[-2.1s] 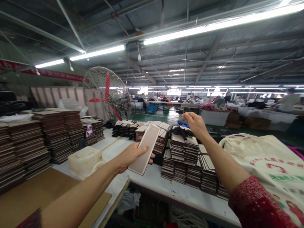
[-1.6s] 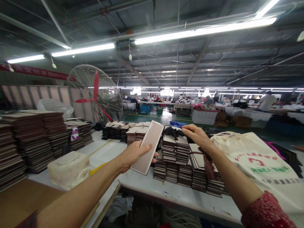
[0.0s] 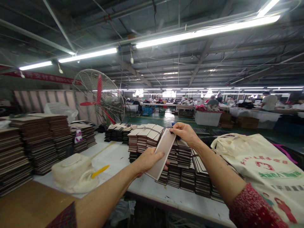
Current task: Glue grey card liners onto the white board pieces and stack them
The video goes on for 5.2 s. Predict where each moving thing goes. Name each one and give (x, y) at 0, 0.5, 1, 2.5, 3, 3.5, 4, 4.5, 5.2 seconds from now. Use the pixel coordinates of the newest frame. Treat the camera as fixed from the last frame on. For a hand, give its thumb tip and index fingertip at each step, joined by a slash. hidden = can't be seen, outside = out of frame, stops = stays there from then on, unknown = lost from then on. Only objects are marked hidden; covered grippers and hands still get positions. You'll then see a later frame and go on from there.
white board with grey card liner: (161, 154) (156, 156) (155, 156) (153, 154) (154, 155) (156, 154) (156, 155) (155, 157) (158, 163)
left hand: (168, 153)/(166, 155) (161, 153)/(160, 155) (161, 153)/(160, 155) (159, 151)/(159, 152) (160, 152)/(160, 154) (161, 151)/(161, 153) (162, 153)/(162, 154) (160, 155)/(160, 158) (162, 162)/(162, 164)
right hand: (169, 129)/(174, 131) (177, 125)/(180, 127) (172, 132)/(171, 132) (176, 134)/(173, 134) (171, 134)/(170, 133) (171, 134)/(169, 133) (170, 135)/(170, 133) (174, 128)/(175, 126) (174, 131)/(173, 127)

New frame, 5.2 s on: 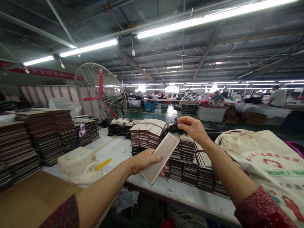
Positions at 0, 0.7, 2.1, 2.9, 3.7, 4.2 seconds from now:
white board with grey card liner: (160, 158) (163, 159) (103, 200) hidden hidden hidden
left hand: (165, 157)/(164, 159) (170, 156)/(170, 160) (129, 185)/(135, 186) outside outside unknown
right hand: (177, 125)/(176, 122) (169, 137)/(170, 140) (165, 134)/(162, 126) (81, 189)/(81, 197) (66, 192)/(66, 167) unknown

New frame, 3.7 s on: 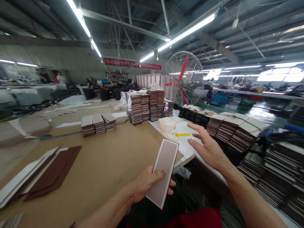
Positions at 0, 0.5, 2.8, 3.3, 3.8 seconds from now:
white board with grey card liner: (162, 173) (135, 168) (107, 115) stops
left hand: (167, 171)/(171, 175) (125, 182)/(127, 187) unknown
right hand: (191, 141)/(189, 127) (142, 165)/(120, 162) (107, 119)/(111, 118) (107, 117)/(110, 115) (103, 155)/(110, 157)

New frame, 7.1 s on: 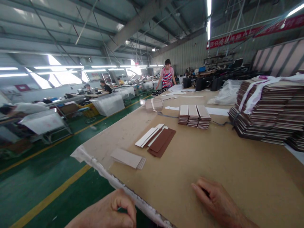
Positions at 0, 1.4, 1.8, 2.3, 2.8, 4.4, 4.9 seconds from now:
white board piece with brown back: hidden (169, 136) (194, 164) (190, 162) (160, 132) (159, 139) hidden
left hand: (136, 226)/outside (160, 134)/(160, 137) (181, 160)/(182, 163) (177, 161)/(182, 163) (159, 129)/(157, 130) (159, 136)/(158, 132) (162, 140)/(162, 134)
right hand: (193, 185)/(205, 197) (194, 185)/(205, 197) (192, 198)/(202, 210) (188, 193)/(198, 205) (189, 189)/(201, 203) (190, 191)/(200, 202) (191, 192)/(201, 203)

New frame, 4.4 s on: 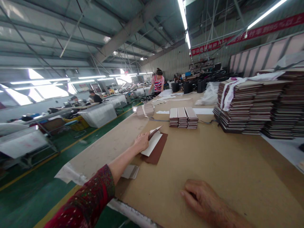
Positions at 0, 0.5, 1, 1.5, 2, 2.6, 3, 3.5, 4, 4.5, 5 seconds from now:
white board piece with brown back: (152, 144) hidden hidden hidden (189, 149) (237, 128) (238, 147) (241, 147) stops
white board piece with brown back: hidden hidden hidden hidden (179, 148) (180, 155) (183, 156) (185, 161) (251, 158) (248, 163) (250, 165)
white board piece with brown back: hidden hidden hidden hidden (190, 118) (177, 133) (179, 129) (181, 131) (185, 148) (189, 151) (204, 156)
white board piece with brown back: hidden hidden hidden hidden hidden hidden hidden hidden (182, 173) (184, 175) (186, 168)
left hand: (152, 141)/(150, 137) (155, 144)/(154, 139) (156, 144)/(154, 139) (156, 139)/(155, 137) (183, 155)/(181, 146) (179, 152)/(184, 152) (184, 155)/(182, 152) (189, 161)/(186, 153) (189, 157)/(189, 157) (185, 156)/(189, 156) (193, 162)/(191, 155)
right hand: (183, 192)/(193, 201) (183, 192)/(194, 201) (183, 191)/(194, 200) (186, 194)/(197, 202) (201, 161)/(199, 153) (246, 132)/(244, 131) (233, 153)/(237, 149) (194, 154)/(193, 157) (240, 146)/(238, 146) (230, 167)/(231, 160) (210, 144)/(204, 142)

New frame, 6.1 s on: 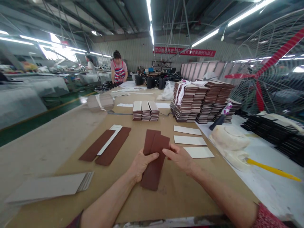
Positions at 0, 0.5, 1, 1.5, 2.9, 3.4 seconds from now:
white board piece with brown back: (155, 163) (196, 163) (208, 172) (208, 172) (199, 168) (197, 167)
white board piece with brown back: (149, 142) (146, 152) (162, 171) (233, 165) (206, 190) (206, 190)
left hand: (161, 153)/(158, 146) (147, 144)/(151, 145) (166, 160)/(168, 159) (171, 168)/(167, 177) (169, 168)/(165, 176) (168, 167)/(165, 175)

